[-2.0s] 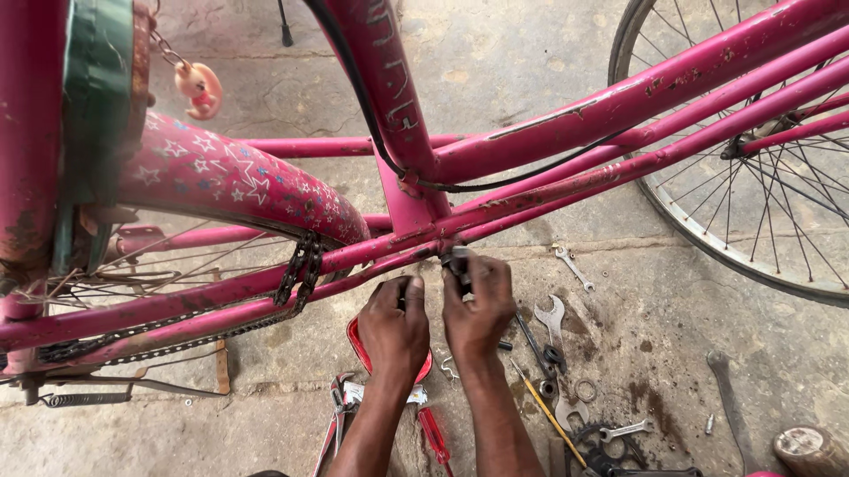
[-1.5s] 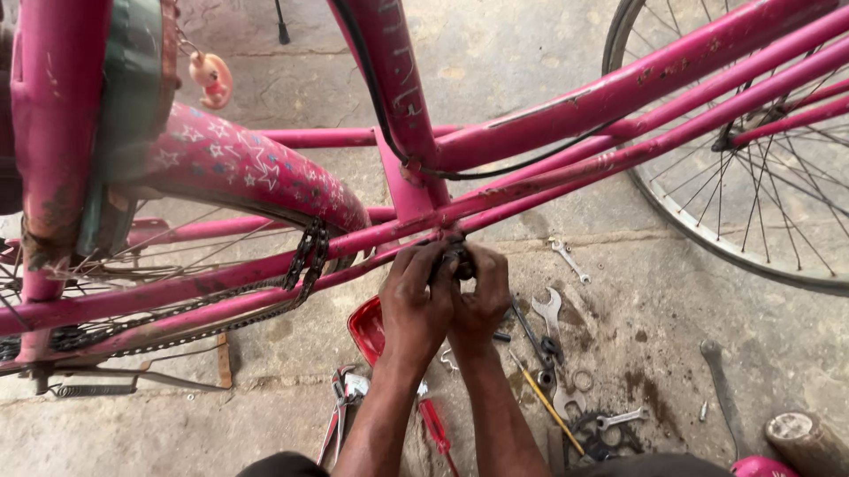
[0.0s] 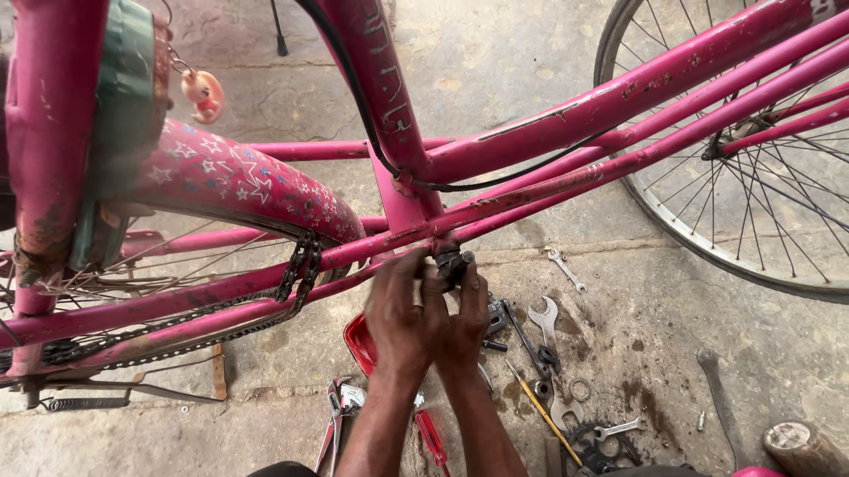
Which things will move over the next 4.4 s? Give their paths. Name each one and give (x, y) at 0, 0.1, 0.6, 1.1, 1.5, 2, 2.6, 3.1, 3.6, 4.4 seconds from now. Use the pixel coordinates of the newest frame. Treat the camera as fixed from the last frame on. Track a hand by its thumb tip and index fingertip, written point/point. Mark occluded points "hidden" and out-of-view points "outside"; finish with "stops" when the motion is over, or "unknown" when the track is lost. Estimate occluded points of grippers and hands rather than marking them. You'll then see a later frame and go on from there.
dark metal T-handle bottom bracket tool: (451, 269) (450, 272) (451, 271) (445, 269) (449, 273) (444, 270) (446, 272) (448, 273) (440, 269) (536, 283)
left hand: (421, 273)/(412, 248) (412, 273)/(408, 242) (411, 282)/(414, 250) (444, 274)/(434, 249) (445, 270)/(448, 248) (444, 277)/(440, 254) (419, 280)/(420, 262) (413, 281)/(408, 285) (435, 308)/(436, 308) outside
right hand: (430, 284)/(459, 258) (429, 286)/(466, 257) (427, 286)/(460, 258) (441, 283)/(462, 259) (464, 287)/(433, 268) (457, 275)/(439, 264) (448, 274)/(443, 272) (477, 263)/(470, 261) (438, 275)/(453, 254) (519, 270)/(542, 259)

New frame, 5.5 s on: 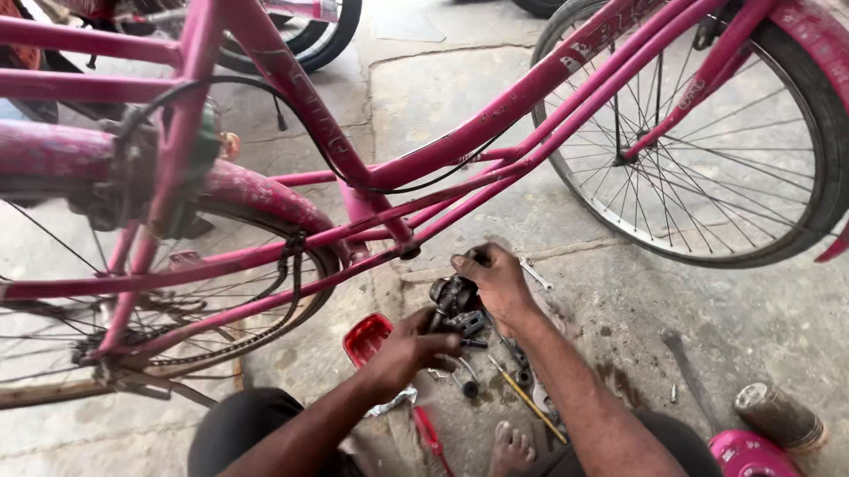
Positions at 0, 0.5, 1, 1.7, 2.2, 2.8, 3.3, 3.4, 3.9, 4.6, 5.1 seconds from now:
dark metal T-handle bottom bracket tool: (456, 291) (440, 314) (410, 302) (421, 272) (422, 277) (416, 271) (419, 276) (419, 271) (422, 275) (430, 281) (428, 281)
left hand: (441, 343)/(442, 328) (430, 310)/(421, 330) (413, 306)/(397, 322) (381, 278)/(383, 266) (387, 282)/(389, 257) (414, 280)/(407, 257) (409, 282)/(408, 257) (410, 290)/(404, 262) (399, 283)/(398, 267) (391, 280)/(395, 252) (387, 275)/(388, 261)
right hand: (453, 259)/(463, 264) (429, 329)/(444, 297) (401, 319)/(413, 288) (422, 283)/(428, 267) (444, 279)/(427, 274) (411, 281)/(424, 260) (436, 284)/(413, 272) (431, 270)/(417, 264) (417, 269)/(425, 256) (421, 282)/(439, 281) (427, 275)/(433, 275)

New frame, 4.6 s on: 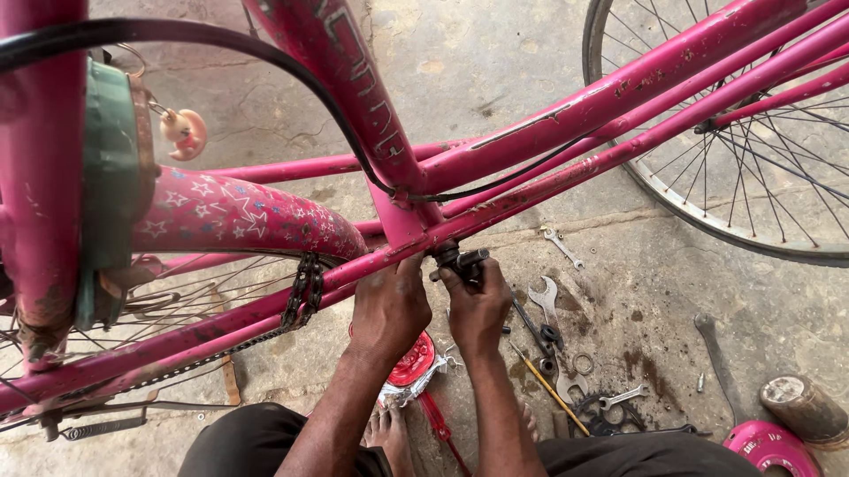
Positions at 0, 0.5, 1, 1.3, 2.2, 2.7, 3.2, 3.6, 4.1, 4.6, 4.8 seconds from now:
dark metal T-handle bottom bracket tool: (455, 266) (455, 271) (454, 272) (456, 271) (448, 270) (456, 266) (452, 266) (460, 270) (458, 273) (438, 266) (440, 262)
left hand: (413, 275)/(421, 241) (409, 269)/(410, 251) (406, 264)/(407, 250) (409, 266)/(409, 254) (413, 264)/(411, 251) (422, 271)/(415, 245) (443, 275)/(433, 239) (456, 268)/(457, 249) (446, 269)/(441, 251) (416, 275)/(416, 256) (434, 270)/(431, 254)
right hand: (444, 269)/(465, 266) (455, 266)/(460, 263) (454, 267)/(460, 264) (457, 268)/(462, 264) (464, 256)/(446, 242) (443, 261)/(454, 260) (440, 263)/(459, 252) (451, 270)/(488, 249) (487, 256)/(460, 249) (422, 274)/(448, 234) (428, 268)/(449, 239)

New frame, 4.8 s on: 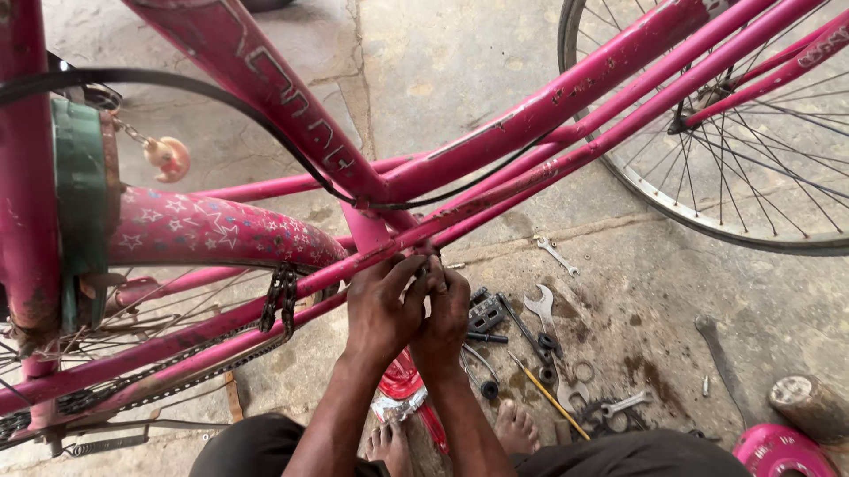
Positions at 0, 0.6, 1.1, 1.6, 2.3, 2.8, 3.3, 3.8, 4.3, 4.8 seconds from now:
left hand: (421, 280)/(418, 265) (426, 284)/(424, 263) (429, 296)/(417, 276) (417, 288)/(409, 272) (412, 291)/(407, 271) (424, 281)/(410, 255) (432, 275)/(426, 255) (424, 284)/(416, 268) (417, 299)/(408, 293) (413, 296)/(406, 285)
right hand: (414, 279)/(432, 250) (451, 283)/(432, 274) (449, 270)/(430, 262) (443, 269)/(433, 264) (432, 269)/(444, 266) (422, 271)/(439, 260) (431, 276)/(453, 258) (452, 279)/(433, 266) (462, 276)/(439, 280) (465, 278)/(438, 273)

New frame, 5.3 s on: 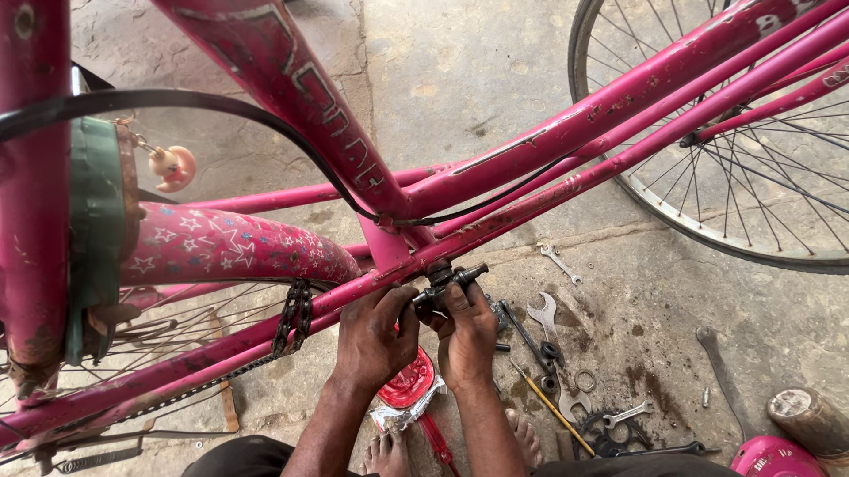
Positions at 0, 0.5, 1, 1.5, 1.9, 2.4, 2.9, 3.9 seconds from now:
left hand: (411, 308)/(414, 292) (408, 306)/(412, 286) (412, 299)/(414, 281) (414, 302)/(414, 283) (415, 301)/(414, 280) (429, 302)/(415, 284) (420, 305)/(415, 282) (441, 289)/(433, 272)
right hand: (454, 292)/(446, 280) (453, 288)/(445, 285) (465, 287)/(450, 280) (458, 288)/(452, 282) (467, 287)/(451, 284) (484, 280)/(463, 279) (451, 288)/(453, 281) (436, 297)/(472, 286)

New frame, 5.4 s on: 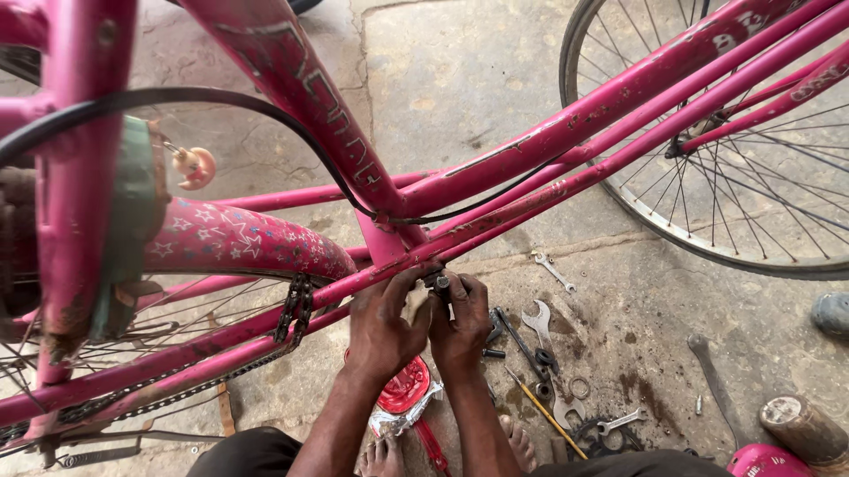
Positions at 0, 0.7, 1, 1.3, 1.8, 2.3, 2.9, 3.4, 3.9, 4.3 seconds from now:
dark metal T-handle bottom bracket tool: (440, 288) (444, 290) (439, 293) (437, 289) (436, 287) (458, 280) hidden hidden (435, 291) (440, 292)
left hand: (431, 303)/(427, 268) (447, 307)/(435, 274) (431, 300)/(421, 279) (415, 306)/(409, 294) (415, 302)/(415, 284) (462, 282)/(455, 276) (451, 281)/(449, 270) (434, 290)/(431, 279) (410, 293)/(407, 284) (425, 280)/(410, 270)
right hand: (435, 292)/(448, 269) (467, 295)/(435, 284) (469, 290)/(438, 289) (457, 292)/(441, 287) (419, 295)/(432, 274) (460, 284)/(420, 265) (456, 273)/(424, 249) (440, 271)/(421, 255) (450, 285)/(423, 283) (399, 349)/(404, 331)

